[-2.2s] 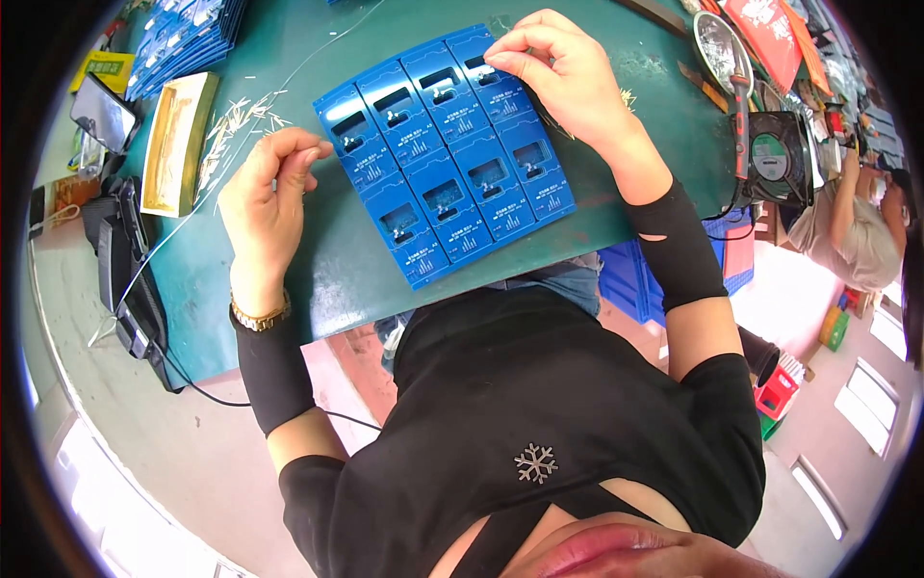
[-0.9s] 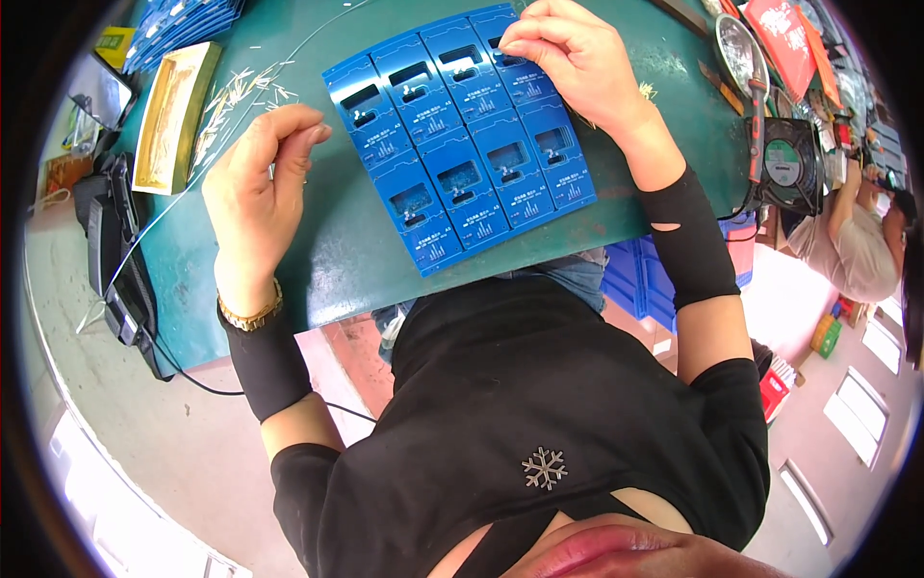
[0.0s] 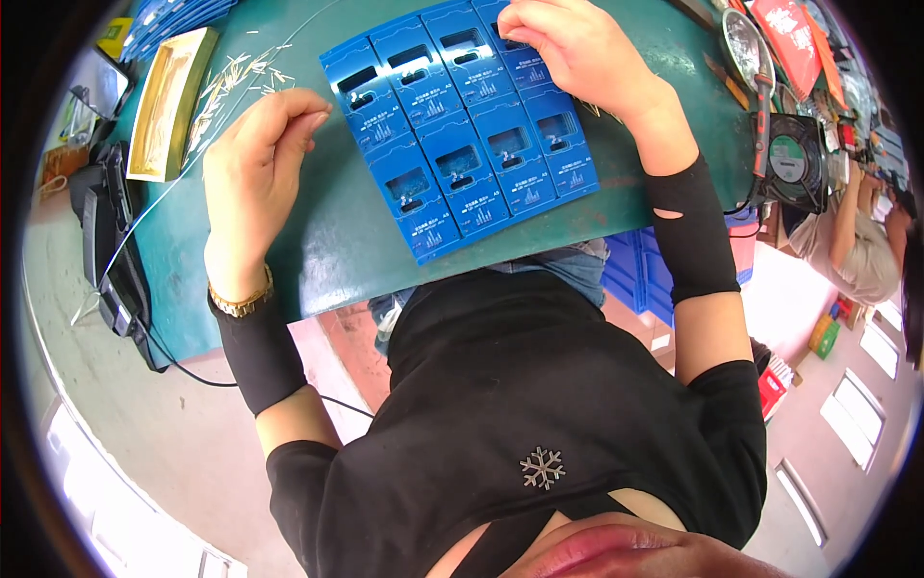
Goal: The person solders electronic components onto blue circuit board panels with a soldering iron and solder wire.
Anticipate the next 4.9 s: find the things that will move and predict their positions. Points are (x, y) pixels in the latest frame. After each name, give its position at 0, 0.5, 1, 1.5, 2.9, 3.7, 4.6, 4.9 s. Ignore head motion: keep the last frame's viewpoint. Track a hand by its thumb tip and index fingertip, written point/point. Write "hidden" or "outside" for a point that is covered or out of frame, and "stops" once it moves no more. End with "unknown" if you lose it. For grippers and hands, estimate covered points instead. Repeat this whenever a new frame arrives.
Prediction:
small gold metal pin: hidden hidden hidden hidden hidden (645, 58) (569, 19) (531, 5)
left hand: (313, 118)/(318, 107) (317, 91)/(319, 83) (333, 98)/(331, 91) (344, 98)/(341, 94) (317, 141)/(360, 87) (311, 148)/(351, 89) (237, 87)/(233, 67) (268, 51)/(262, 51)
right hand: (510, 33)/(507, 27) (514, 43)/(509, 31) (520, 56)/(511, 36) (525, 47)/(517, 37) (651, 75)/(641, 60) (653, 63)/(652, 54) (645, 3)/outside (548, 4)/outside

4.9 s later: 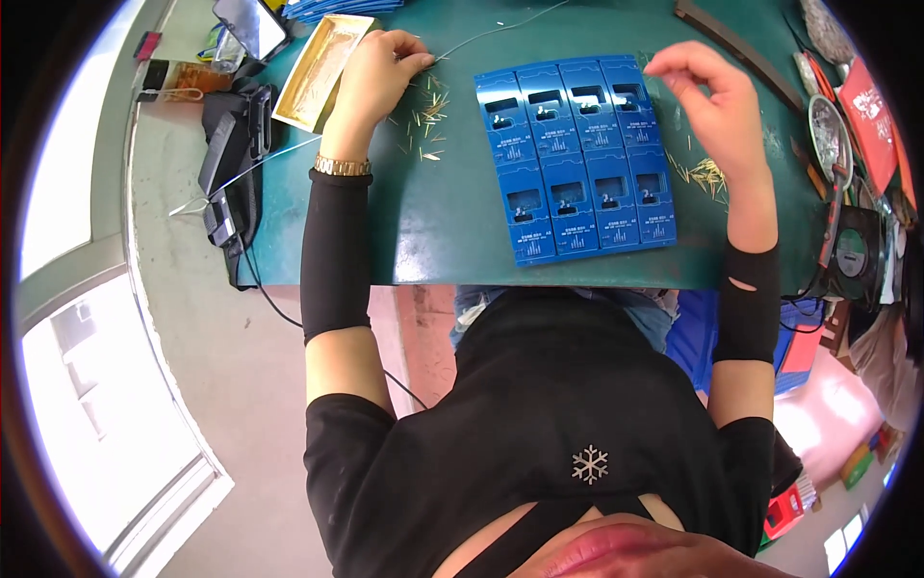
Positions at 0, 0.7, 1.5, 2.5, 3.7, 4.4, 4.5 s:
small gold metal pin: (644, 71) (617, 92) (579, 97) (584, 96) (578, 90) (580, 81) (586, 80)
left hand: (421, 55)/(415, 52) (386, 34)/(395, 24) (397, 43)/(392, 30) (412, 46)/(409, 30) (508, 95)/(524, 87) stops
right hand: (658, 73)/(649, 58) (627, 97)/(637, 89) (589, 89)/(594, 37) (594, 88)/outside (600, 110)/(587, 94) (608, 110)/(586, 93) (609, 112)/(587, 95)

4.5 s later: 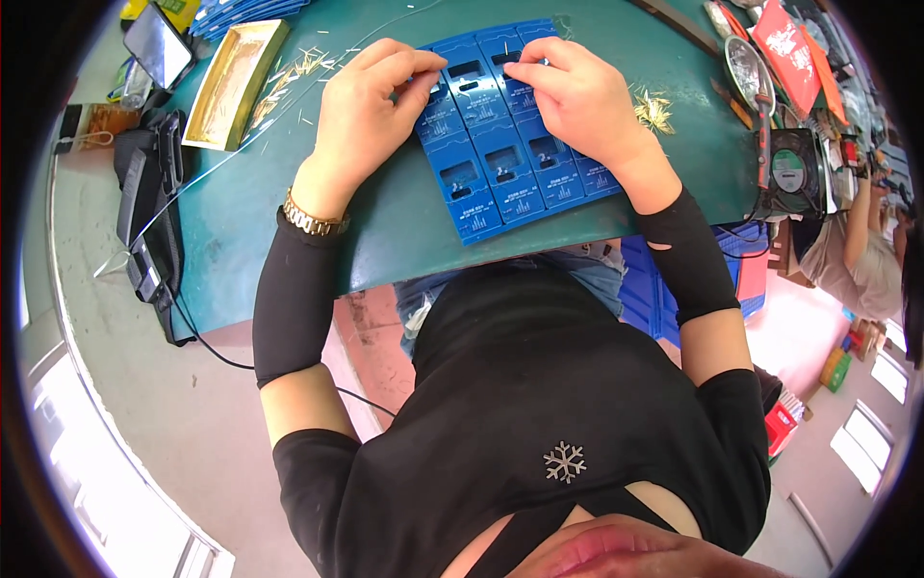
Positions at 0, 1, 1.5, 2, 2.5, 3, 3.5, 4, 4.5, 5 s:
small gold metal pin: (445, 68) (435, 68) (427, 64) (423, 63) (417, 62) hidden hidden hidden hidden hidden
left hand: (429, 73)/(442, 63) (422, 73)/(430, 61) (414, 70)/(423, 58) (413, 67)/(420, 58) (406, 65)/(413, 54) (371, 70)/(377, 54) (367, 88)/(370, 73) (401, 99)/(401, 64) (402, 98)/(364, 35) (394, 101)/(361, 23)
right hand: (533, 79)/(510, 64) (521, 47)/(514, 41) (512, 58)/(506, 46) (521, 50)/(517, 48) (517, 55)/(513, 53) (515, 58)/(512, 54) (515, 60)/(511, 54) (517, 61)/(511, 56) (539, 79)/(509, 63) (687, 86)/(688, 77)

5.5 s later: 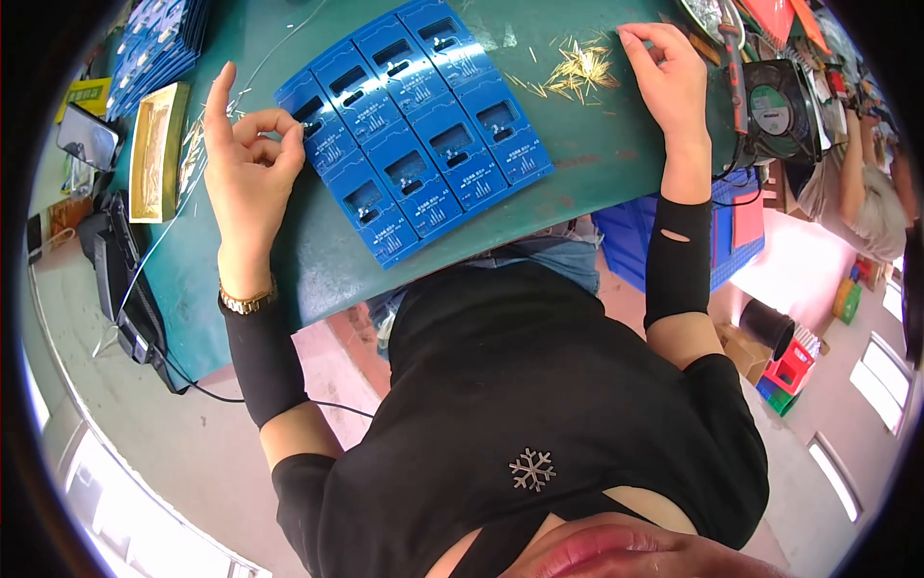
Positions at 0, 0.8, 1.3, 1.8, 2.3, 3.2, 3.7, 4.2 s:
small gold metal pin: hidden (594, 29) (551, 24) (498, 23) (434, 29) (444, 39) (439, 35) hidden
left hand: (294, 131)/(236, 72) (295, 132)/(295, 112) (320, 167)/(307, 119) (226, 78)/(219, 80) (219, 89)/(210, 77) (290, 107)/(286, 93) (288, 111)/(283, 99) (286, 116)/(283, 107)
right hand: (624, 36)/(624, 27) (602, 34)/(604, 24) (614, 31)/(617, 29) outside (443, 25)/(437, 22) (460, 33)/(452, 29) (503, 29)/(457, 26) (593, 34)/(593, 26)

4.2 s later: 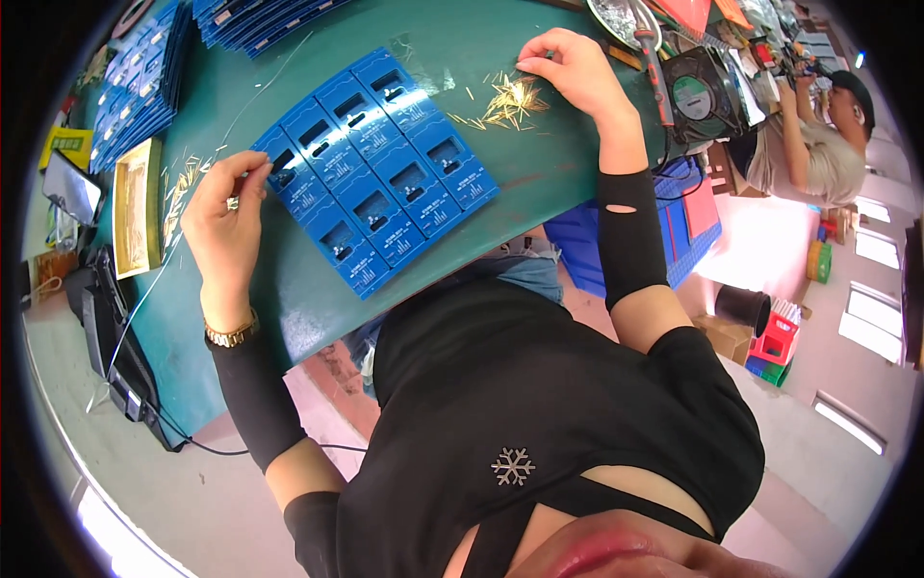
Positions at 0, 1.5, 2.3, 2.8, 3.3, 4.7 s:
small gold metal pin: hidden (424, 53) (353, 107) (346, 114) (348, 114) hidden
left hand: (263, 168)/(259, 160) (270, 193)/(266, 185) (254, 184)/(251, 176) (276, 173)/(274, 170) (280, 183)/(280, 168) (220, 142)/(214, 137)
right hand: (523, 65)/(523, 57) (432, 51)/(423, 42) (363, 99)/(344, 66) (362, 103)/(313, 48) (363, 103)/(313, 42) (465, 50)/(450, 36)

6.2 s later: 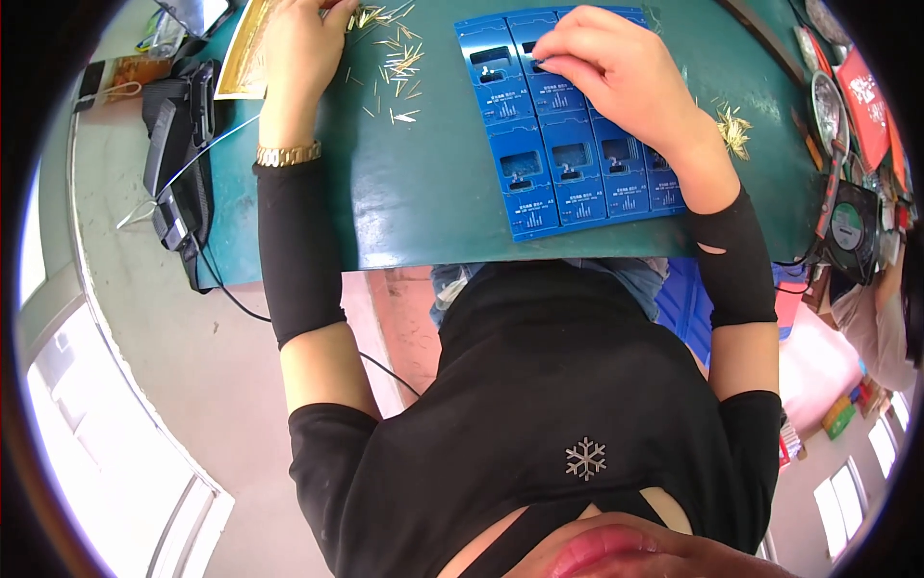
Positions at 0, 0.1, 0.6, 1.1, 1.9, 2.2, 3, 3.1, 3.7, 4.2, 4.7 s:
left hand: outside outside outside (466, 40)/(474, 23) (495, 53)/(499, 25) (489, 54)/(493, 24) (494, 38)/(502, 17) (493, 37)/(503, 19) (498, 47)/(510, 22) (508, 54)/outside (507, 66)/(528, 35)
right hand: (565, 61)/(550, 54) (576, 65)/(544, 57) (668, 70)/(664, 51) (690, 108)/(689, 97) (542, 42)/(538, 37) (542, 43)/(537, 39) (540, 50)/(539, 53) (538, 50)/(538, 52) (587, 55)/(580, 51) (713, 86)/(712, 69) (706, 92)/(707, 77)

